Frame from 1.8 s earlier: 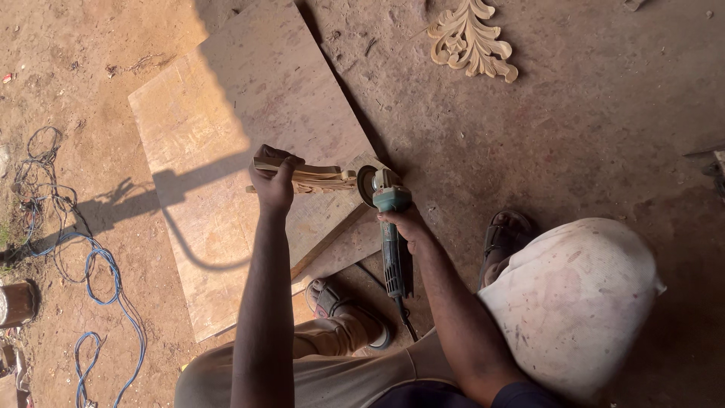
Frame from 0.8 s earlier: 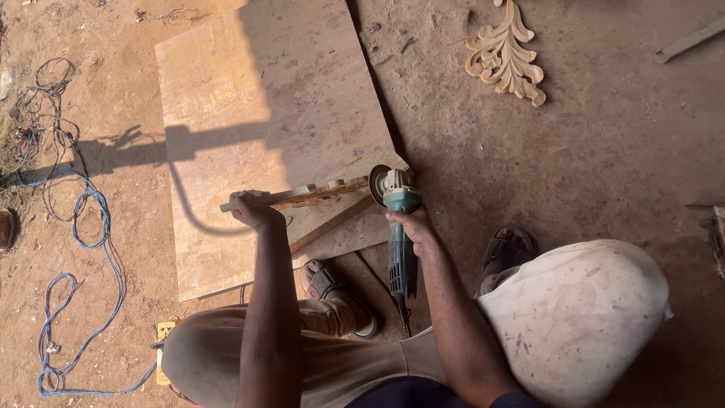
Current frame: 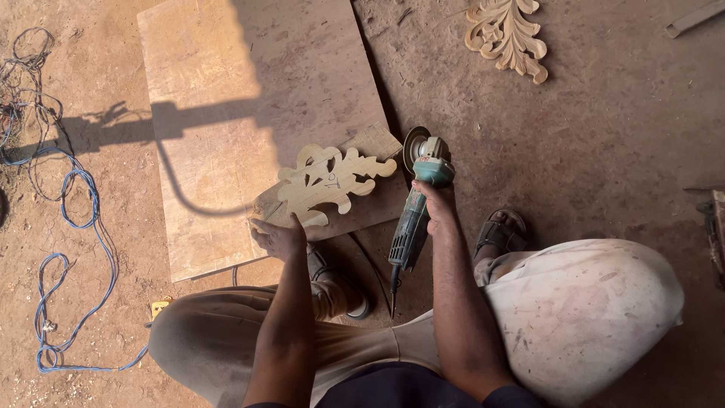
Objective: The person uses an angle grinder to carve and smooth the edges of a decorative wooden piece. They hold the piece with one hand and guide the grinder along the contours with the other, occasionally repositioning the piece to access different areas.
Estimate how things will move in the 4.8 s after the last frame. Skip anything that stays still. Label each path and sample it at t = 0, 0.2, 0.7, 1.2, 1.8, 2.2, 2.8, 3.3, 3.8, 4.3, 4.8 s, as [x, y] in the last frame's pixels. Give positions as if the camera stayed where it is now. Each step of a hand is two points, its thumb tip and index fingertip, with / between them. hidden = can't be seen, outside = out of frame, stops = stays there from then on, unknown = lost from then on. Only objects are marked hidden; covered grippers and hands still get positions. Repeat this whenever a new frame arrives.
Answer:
green angle grinder: [421, 195] [431, 198] [444, 199] [407, 194] [389, 199] [396, 200] [400, 197] [401, 196] [402, 194] [427, 177] [419, 179]
carved wooden leaf ornament: [323, 184] [332, 184] [330, 204] [301, 151] [300, 143] [298, 144] [298, 144] [303, 146] [301, 146] [287, 144] [284, 144]
left hand: [295, 213]/[252, 219] [343, 200]/[324, 165] [345, 186]/[324, 158] [303, 152]/[274, 136] [299, 151]/[267, 139] [301, 155]/[270, 144] [305, 152]/[277, 145] [320, 153]/[292, 149] [316, 154]/[288, 149] [311, 144]/[291, 136] [317, 143]/[303, 137]
right hand: [415, 182]/[421, 174] [426, 183]/[432, 175] [438, 185]/[446, 176] [402, 181]/[399, 175] [380, 194]/[376, 182] [389, 194]/[382, 185] [388, 194]/[390, 176] [387, 197]/[397, 160] [389, 195]/[393, 167] [409, 182]/[421, 149] [400, 186]/[422, 150]

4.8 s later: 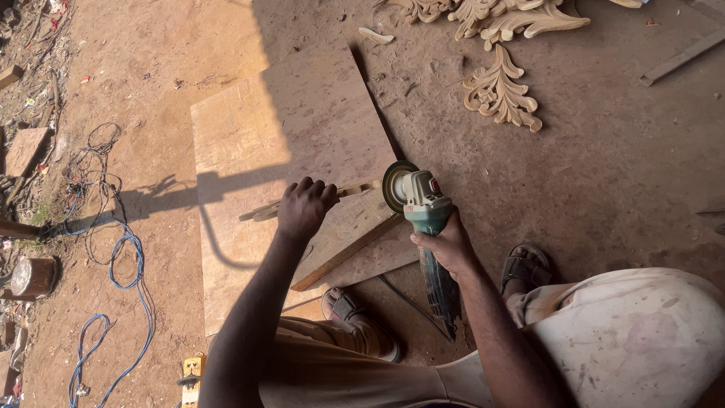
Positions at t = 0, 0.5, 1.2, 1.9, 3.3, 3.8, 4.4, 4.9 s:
green angle grinder: [432, 232] [431, 232] [414, 231] [409, 237] [467, 209] [476, 204] [464, 212] [469, 228]
carved wooden leaf ornament: [310, 201] [317, 195] [298, 198] [285, 192] [328, 214] [334, 223] [326, 221] [323, 216]
left hand: [339, 200]/[327, 195] [318, 200]/[291, 198] [310, 193]/[276, 199] [309, 194]/[274, 196] [363, 191]/[341, 187] [379, 236]/[362, 199] [323, 244]/[324, 231] [339, 211]/[340, 207]
right hand: [415, 238]/[434, 207] [422, 231]/[422, 212] [404, 234]/[404, 207] [402, 239]/[398, 218] [462, 202]/[457, 193] [473, 197]/[472, 190] [460, 201]/[462, 190] [454, 226]/[470, 205]

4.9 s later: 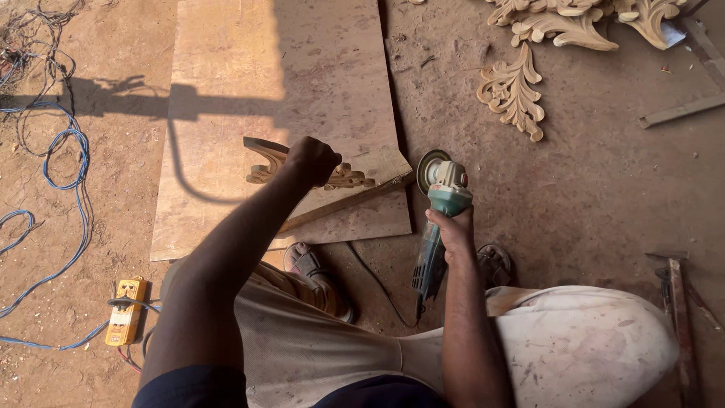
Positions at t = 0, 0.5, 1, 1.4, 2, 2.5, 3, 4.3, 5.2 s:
green angle grinder: [442, 218] [429, 229] [425, 225] [420, 220] [420, 223] [422, 230] [420, 231] [419, 235] [407, 237]
carved wooden leaf ornament: [304, 169] [328, 166] [325, 170] [334, 171] [333, 170] [317, 176] [316, 178] [308, 183] [290, 187]
left hand: [322, 168]/[323, 165] [356, 168]/[356, 167] [353, 172]/[351, 173] [367, 179]/[367, 179] [365, 180]/[366, 180] [347, 179]/[347, 175] [345, 179]/[346, 175] [320, 182]/[322, 178] [284, 192]/[277, 187]
right hand: [430, 212]/[448, 197] [415, 229]/[447, 213] [412, 229]/[442, 207] [408, 228]/[437, 206] [408, 229]/[439, 206] [406, 229]/[437, 212] [405, 231]/[439, 212] [405, 232]/[431, 218] [396, 230]/[407, 216]

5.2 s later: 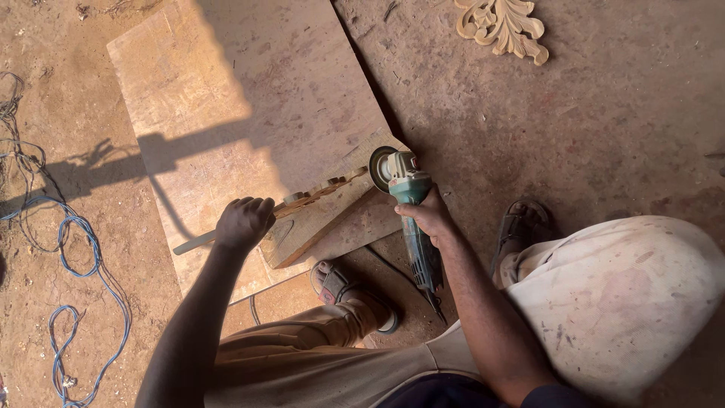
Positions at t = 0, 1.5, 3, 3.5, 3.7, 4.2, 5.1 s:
green angle grinder: [413, 212] [409, 215] [394, 202] [395, 186] [396, 185] [397, 184] [400, 190]
carved wooden leaf ornament: [278, 209] [279, 208] [283, 178] [300, 149] [305, 149] [301, 137] [304, 141]
left hand: [274, 215]/[264, 214] [266, 212]/[259, 217] [271, 196]/[267, 198] [287, 174]/[287, 171] [292, 175]/[295, 168] [288, 165]/[289, 160] [291, 166]/[291, 163]
right hand: [399, 210]/[408, 188] [395, 211]/[397, 194] [378, 204]/[385, 172] [376, 198]/[397, 156] [376, 196]/[398, 154] [378, 197]/[398, 153] [382, 199]/[397, 159]

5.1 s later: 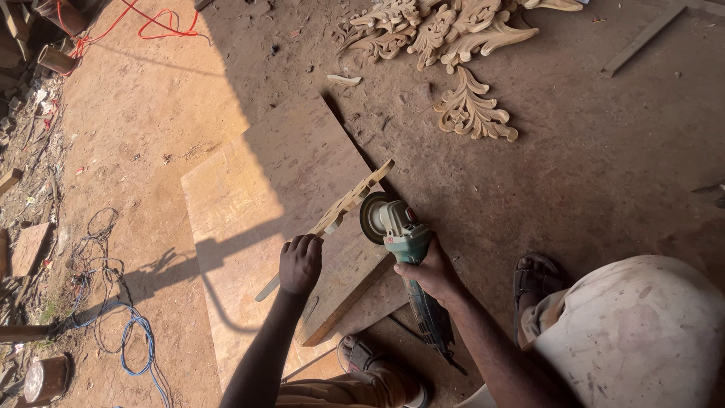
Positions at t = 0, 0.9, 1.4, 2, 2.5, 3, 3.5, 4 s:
green angle grinder: [415, 261] [436, 246] [435, 246] [420, 260] [435, 259] [434, 257] [438, 254] [440, 244]
carved wooden leaf ornament: [330, 222] [324, 223] [322, 241] [319, 270] [334, 255] [323, 242] [312, 229] [311, 266]
left hand: [319, 243]/[319, 241] [317, 235]/[316, 235] [319, 240]/[317, 237] [340, 261]/[337, 247] [326, 251]/[319, 244] [306, 239]/[303, 233] [274, 243]/[282, 239] [298, 249]/[299, 253]
right hand: [399, 269]/[410, 233] [420, 255]/[441, 224] [416, 256]/[440, 223] [408, 276]/[430, 239] [418, 266]/[442, 232] [418, 262]/[443, 228] [422, 256]/[443, 230] [423, 247]/[445, 220]

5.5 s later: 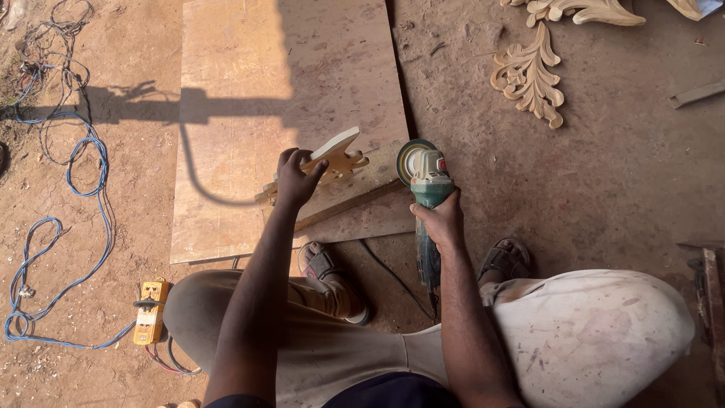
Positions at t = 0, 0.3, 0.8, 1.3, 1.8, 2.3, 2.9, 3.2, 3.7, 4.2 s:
green angle grinder: [429, 205] [432, 204] [455, 198] [481, 206] [471, 206] [443, 210] [428, 210] [438, 208] [429, 194] [426, 191]
carved wooden leaf ornament: [322, 167] [321, 171] [335, 209] [354, 197] [360, 186] [357, 168] [360, 169] [359, 165] [354, 166] [353, 167]
left hand: [326, 162]/[309, 155] [331, 170]/[316, 151] [363, 233]/[368, 203] [374, 199]/[356, 150] [364, 179]/[353, 162] [350, 174]/[359, 160] [360, 164]/[366, 163] [360, 163]/[361, 165] [363, 164]/[365, 166] [368, 165]/[370, 166]
right hand: [414, 206]/[442, 185] [416, 204]/[446, 183] [439, 195]/[468, 181] [464, 202]/[496, 191] [457, 199]/[483, 189] [429, 205]/[442, 192] [416, 209]/[442, 198] [426, 206]/[451, 197] [418, 209]/[451, 188] [417, 211]/[450, 185]

